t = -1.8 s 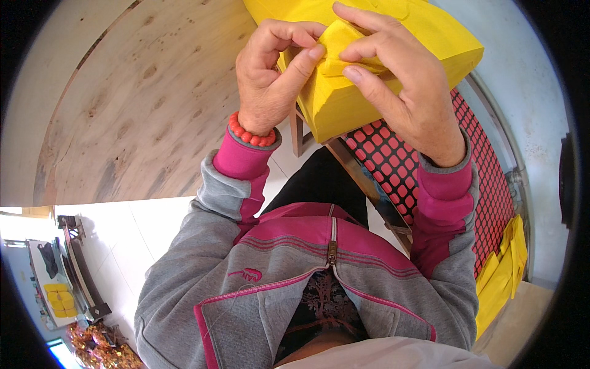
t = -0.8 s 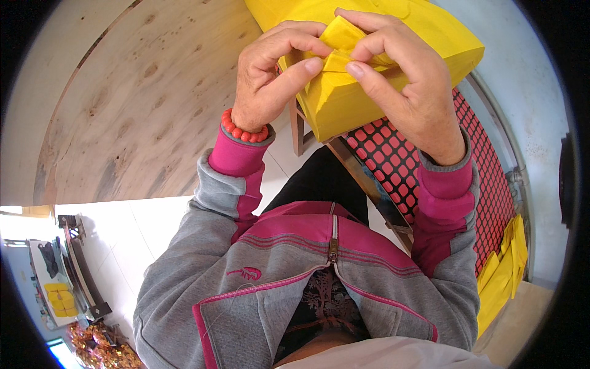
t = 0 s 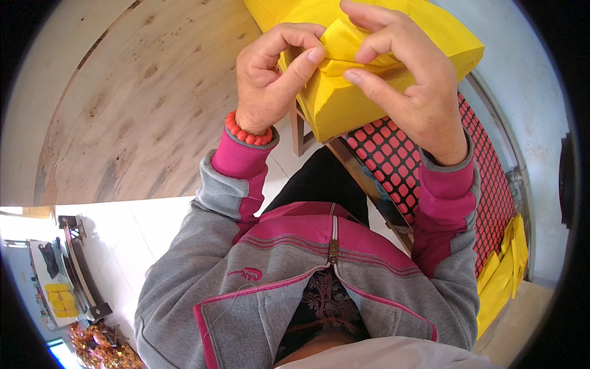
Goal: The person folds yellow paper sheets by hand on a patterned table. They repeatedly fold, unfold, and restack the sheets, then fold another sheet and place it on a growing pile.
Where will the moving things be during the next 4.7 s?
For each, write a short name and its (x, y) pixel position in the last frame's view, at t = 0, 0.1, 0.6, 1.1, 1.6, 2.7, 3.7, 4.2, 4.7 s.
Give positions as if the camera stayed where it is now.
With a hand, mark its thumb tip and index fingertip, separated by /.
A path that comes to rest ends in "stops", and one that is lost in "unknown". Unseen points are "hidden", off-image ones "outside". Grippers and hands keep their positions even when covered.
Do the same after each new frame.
thin bunch of yellow paper sheets: (342, 41) (342, 40) (341, 39) (343, 43) (350, 51) (450, 86) (444, 188) (438, 191) (435, 206)
left hand: (315, 53)/(318, 48) (316, 54)/(319, 49) (316, 51)/(317, 44) (336, 60)/(325, 37) (331, 58)/(344, 35) (460, 238)/(478, 241) (458, 176)/(467, 163) (452, 194)/(466, 154) (447, 209)/(467, 191)
right hand: (357, 73)/(371, 54) (359, 76)/(373, 56) (360, 69)/(358, 57) (366, 70)/(373, 60) (356, 72)/(362, 43) (512, 81)/(488, 59) (482, 183)/(482, 177) (490, 170)/(486, 166) (490, 173)/(492, 167)

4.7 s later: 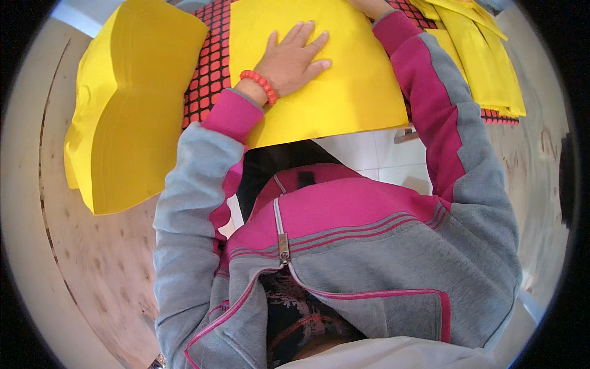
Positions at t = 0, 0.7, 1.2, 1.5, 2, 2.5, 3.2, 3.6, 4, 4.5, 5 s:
thin bunch of yellow paper sheets: (327, 77) (311, 51) (316, 55) (315, 61) (318, 63) (319, 64) (328, 67) (328, 64) (325, 65) (329, 62) (336, 60)
left hand: (328, 69)/(323, 33) (325, 118)/(314, 63) (314, 31)/(302, 27) (314, 39)/(296, 6) (315, 37)/(291, 4) (316, 38)/(317, 9) (331, 59)/(327, 15) (334, 59)/(327, 15) (323, 58)/(314, 16) (323, 59)/(310, 16) (323, 59)/(313, 20)
right hand: outside outside (326, 0)/outside outside outside (334, 14)/outside (369, 40)/(372, 41) (369, 13)/(370, 22) (354, 26)/(353, 21) (355, 5)/(361, 6) (377, 13)/(383, 20)

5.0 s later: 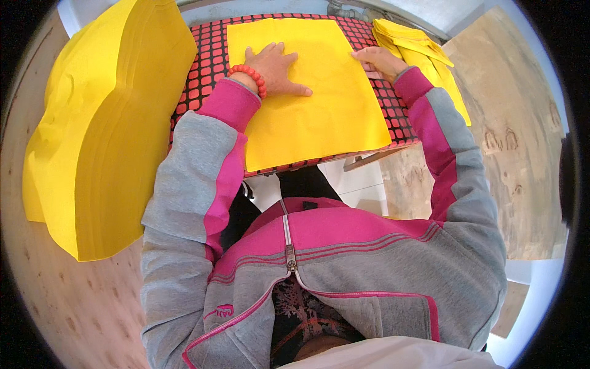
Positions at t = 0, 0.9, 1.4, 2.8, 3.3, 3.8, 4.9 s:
thin bunch of yellow paper sheets: (312, 95) (314, 94) (315, 100) (322, 99) (322, 100) (321, 93) (324, 92)
left hand: (305, 93)/(295, 56) (310, 90)/(295, 56) (309, 93)/(305, 58) (317, 111)/(317, 71) (324, 118)/(325, 80) (316, 107)/(315, 68) (317, 112)/(315, 72)
right hand: (350, 53)/(354, 60) (330, 43)/(331, 41) (352, 56)/(353, 62) (361, 72)/(362, 81) (353, 72)/(360, 68) (337, 48)/(340, 38) (359, 52)/(357, 60)

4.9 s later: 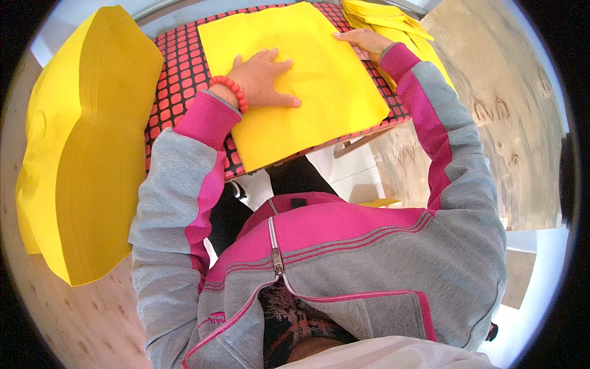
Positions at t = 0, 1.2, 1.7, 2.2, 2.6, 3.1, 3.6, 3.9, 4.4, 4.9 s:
thin bunch of yellow paper sheets: (300, 81) (299, 67) (270, 51) (252, 75) (293, 82) (287, 79) (282, 84) (285, 86) (273, 79) (275, 78)
left hand: (294, 104)/(287, 62) (287, 85)/(269, 50) (349, 132)/(332, 78) (308, 94)/(303, 94) (277, 114)/(276, 112) (277, 129)/(273, 131) (238, 170)/(238, 147) (258, 57)/(269, 78) (166, 76)/(205, 88) (197, 117)/(198, 105)
right hand: (332, 36)/(332, 44) (323, 29)/(323, 33) (327, 37)/(317, 39) (329, 61)/(325, 56) (336, 141)/(329, 144) (309, 132)/(303, 113) (323, 122)/(306, 109) (320, 116)/(313, 111) (314, 86)/(305, 81) (318, 70)/(320, 63)

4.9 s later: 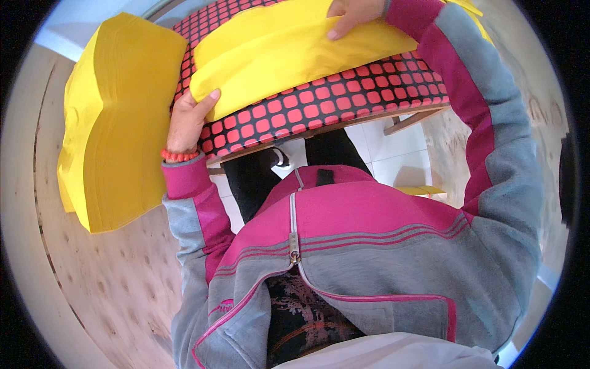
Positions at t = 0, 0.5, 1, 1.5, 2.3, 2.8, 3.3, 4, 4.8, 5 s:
thin bunch of yellow paper sheets: (290, 51) (300, 45) (297, 53) (289, 53) (282, 58) (289, 57) (290, 55) (288, 54) (300, 59) (299, 56)
left hand: (216, 92)/(220, 80) (209, 94)/(211, 83) (206, 99)/(203, 88) (209, 104)/(186, 84) (214, 112)/(186, 92) (208, 113)/(185, 87) (348, 114)/(339, 69) (344, 118)/(331, 73) (257, 136)/(216, 97) (249, 132)/(211, 97)
right hand: (335, 40)/(343, 32) (392, 34)/(383, 36) (384, 35)/(395, 29) (388, 39)/(394, 21) (390, 40)/(392, 21) (389, 44)/(394, 25) (389, 43)/(389, 25) (359, 62)/(361, 36) (370, 102)/(385, 59) (381, 91)/(403, 59)

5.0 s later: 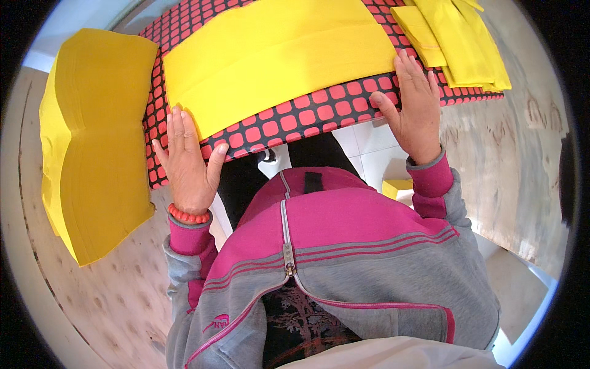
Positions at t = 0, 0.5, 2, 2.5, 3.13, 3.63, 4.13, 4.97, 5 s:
thin bunch of yellow paper sheets: (277, 57) (264, 59) (297, 74) (287, 90) (281, 68) (284, 70) (269, 70) (274, 67) (275, 67)
left hand: (226, 142)/(183, 108) (284, 140)/(252, 90) (265, 118)/(294, 122) (228, 145)/(251, 118) (201, 69)/(207, 50) (236, 123)/(236, 92) (205, 137)/(213, 120) (195, 133)/(194, 120) (198, 137)/(196, 124)
right hand: (370, 94)/(396, 58) (343, 103)/(342, 69) (300, 157)/(294, 137) (391, 106)/(385, 66) (282, 136)/(279, 128) (262, 132)/(257, 123) (298, 113)/(293, 104) (384, 71)/(375, 59) (384, 75)/(374, 62)

